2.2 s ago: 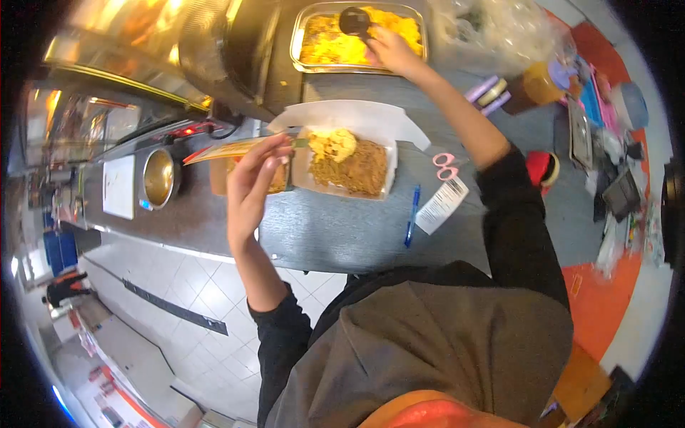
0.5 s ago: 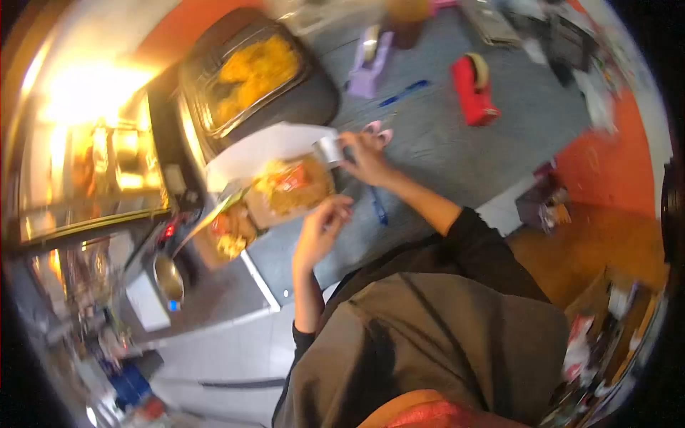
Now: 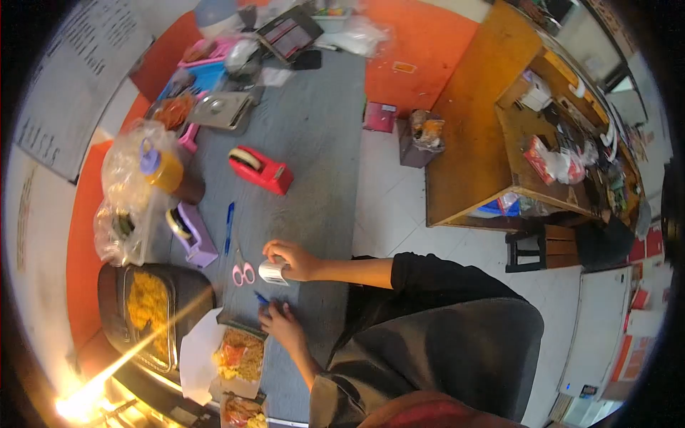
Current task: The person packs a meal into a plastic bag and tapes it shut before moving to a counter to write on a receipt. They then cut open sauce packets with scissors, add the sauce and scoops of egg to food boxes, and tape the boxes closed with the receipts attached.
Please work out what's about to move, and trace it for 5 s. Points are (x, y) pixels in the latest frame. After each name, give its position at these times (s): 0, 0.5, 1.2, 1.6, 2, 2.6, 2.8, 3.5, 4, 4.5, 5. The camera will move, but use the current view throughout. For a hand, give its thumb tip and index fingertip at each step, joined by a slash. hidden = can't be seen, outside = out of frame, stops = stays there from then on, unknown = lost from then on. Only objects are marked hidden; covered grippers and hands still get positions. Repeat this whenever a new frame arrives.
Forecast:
shorter receipt with pen marks: (273, 273) (330, 242) (533, 83) (553, 64) (554, 72) (590, 119) (598, 128) (599, 88) (589, 76) (588, 76) (600, 77)
left hand: (282, 305)/(270, 301) (312, 239)/(306, 231) (509, 73)/(503, 73) (534, 51)/(530, 47) (542, 58)/(535, 55) (582, 105)/(576, 100) (589, 115)/(587, 113) (586, 85)/(583, 79) (578, 83)/(577, 77) (579, 84)/(577, 75) (591, 67)/(588, 63)
right hand: (276, 271)/(273, 264) (342, 265)/(337, 250) (519, 106)/(512, 94) (539, 91)/(537, 80) (539, 100)/(538, 94) (575, 147)/(575, 137) (582, 155)/(581, 145) (597, 112)/(598, 107) (595, 104)/(592, 97) (597, 103)/(593, 97) (581, 84)/(581, 76)

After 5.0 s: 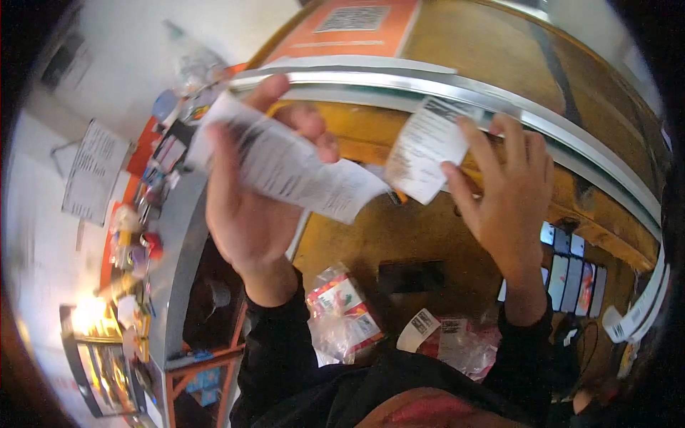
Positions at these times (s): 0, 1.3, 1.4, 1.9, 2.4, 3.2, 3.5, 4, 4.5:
shorter receipt with pen marks: (289, 163) (250, 410) (242, 413) (214, 404) (156, 361) (162, 294) (156, 288) stops
longer printed receipt: (428, 148) (280, 388) (258, 387) (195, 370) (143, 321) (164, 279) (160, 274) stops
left hand: (199, 135)/(285, 71) (182, 408)/(225, 390) (175, 408)/(212, 393) (173, 398)/(188, 390) (127, 351)/(131, 338) (154, 292)/(150, 293) (147, 294)/(141, 294) (141, 307)/(146, 304) (150, 297)/(150, 298)
right hand: (456, 167)/(466, 120) outside outside (199, 404)/(123, 372) (140, 346)/(108, 311) (158, 279)/(150, 273) (156, 286)/(151, 284) (157, 296)/(150, 288) (160, 296)/(150, 287)

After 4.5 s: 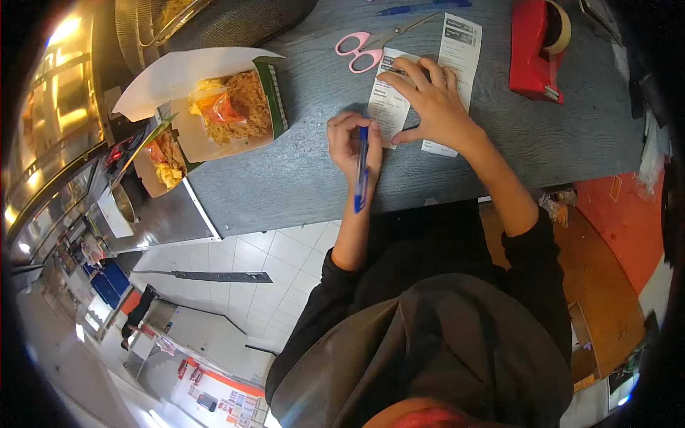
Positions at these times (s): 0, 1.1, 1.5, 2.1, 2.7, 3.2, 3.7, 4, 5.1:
paper meal box with noodles and egg: (228, 110) (228, 110) (228, 110) (228, 110) (228, 110) (226, 115) (292, 118) (288, 118) (287, 130)
longer printed receipt: (454, 83) (454, 83) (454, 83) (454, 83) (454, 83) (454, 83) (432, 88) (450, 84) (450, 84)
blue ballpoint pen: (361, 169) (366, 169) (372, 174) (386, 180) (353, 168) (376, 110) (376, 110) (376, 110) hidden
left hand: (372, 125)/(363, 120) (385, 125)/(380, 124) (382, 125)/(378, 130) (392, 128)/(389, 132) (366, 118)/(359, 124) (287, 115)/(279, 111) (184, 137)/(164, 136) (183, 118)/(186, 107) (254, 175)/(226, 149)
right hand: (400, 136)/(385, 79) (403, 136)/(386, 80) (401, 137)/(385, 80) (401, 137)/(385, 80) (399, 137)/(394, 79) (402, 138)/(394, 83) (413, 89)/(401, 63) (352, 43)/(352, 13) (347, 149)/(341, 101)

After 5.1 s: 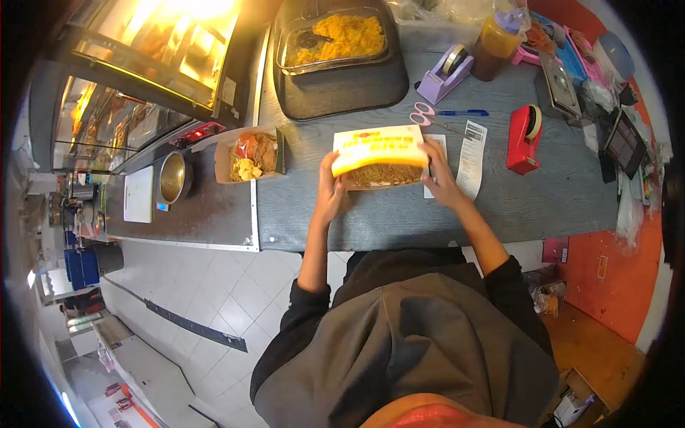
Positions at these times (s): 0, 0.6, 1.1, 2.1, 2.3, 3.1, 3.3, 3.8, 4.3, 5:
paper meal box with noodles, egg and sauce: (249, 156) (249, 156) (249, 156) (249, 156) (249, 156) (266, 150) (285, 143) (393, 149) (390, 147) (392, 153)
left hand: (348, 179)/(337, 154) (356, 183)/(352, 159) (444, 77)/(438, 81) (489, 167)/(492, 180) (384, 177)/(393, 191) (227, 162)/(226, 162) (242, 164)/(244, 165) (330, 146)/(325, 144) (328, 93)/(328, 84) (346, 140)/(342, 126)
right hand: (419, 172)/(421, 146) (415, 171)/(403, 152) (400, 181)/(388, 169) (397, 182)/(391, 162) (397, 184)/(393, 158) (401, 169)/(399, 149) (404, 167)/(403, 146) (452, 125)/(475, 107) (423, 91)/(437, 67) (449, 138)/(438, 118)

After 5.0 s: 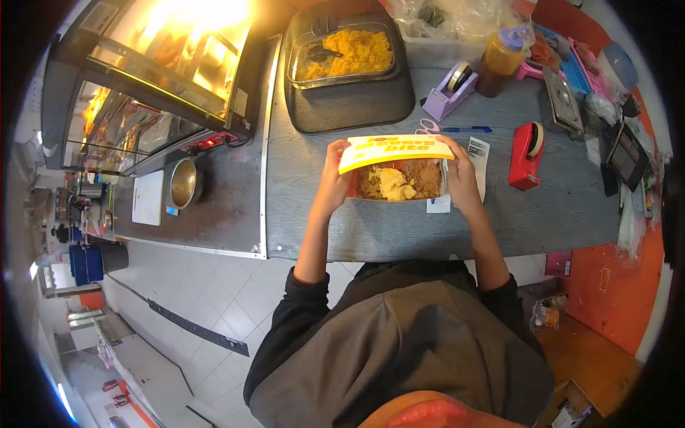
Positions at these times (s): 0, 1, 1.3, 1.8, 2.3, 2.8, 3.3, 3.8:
paper meal box with noodles, egg and sauce: (397, 169) (393, 169) (381, 167) stops
shorter receipt with pen marks: (439, 203) (439, 203) (439, 203) (439, 203) (439, 203) (453, 199) (545, 222) (428, 168)
left hand: (352, 157)/(350, 143) (366, 193)/(370, 164) (478, 169)/(473, 153) (525, 185)/(522, 188) (395, 193)/(398, 185) (499, 195)/(499, 183) (523, 191)/(520, 189) (441, 199)/(440, 185)
right hand: (450, 157)/(440, 138) (423, 195)/(418, 166) (415, 201)/(413, 188) (421, 201)/(423, 190) (417, 199)/(416, 188) (465, 235)/(467, 218) (544, 230)/(546, 222) (429, 173)/(429, 148)

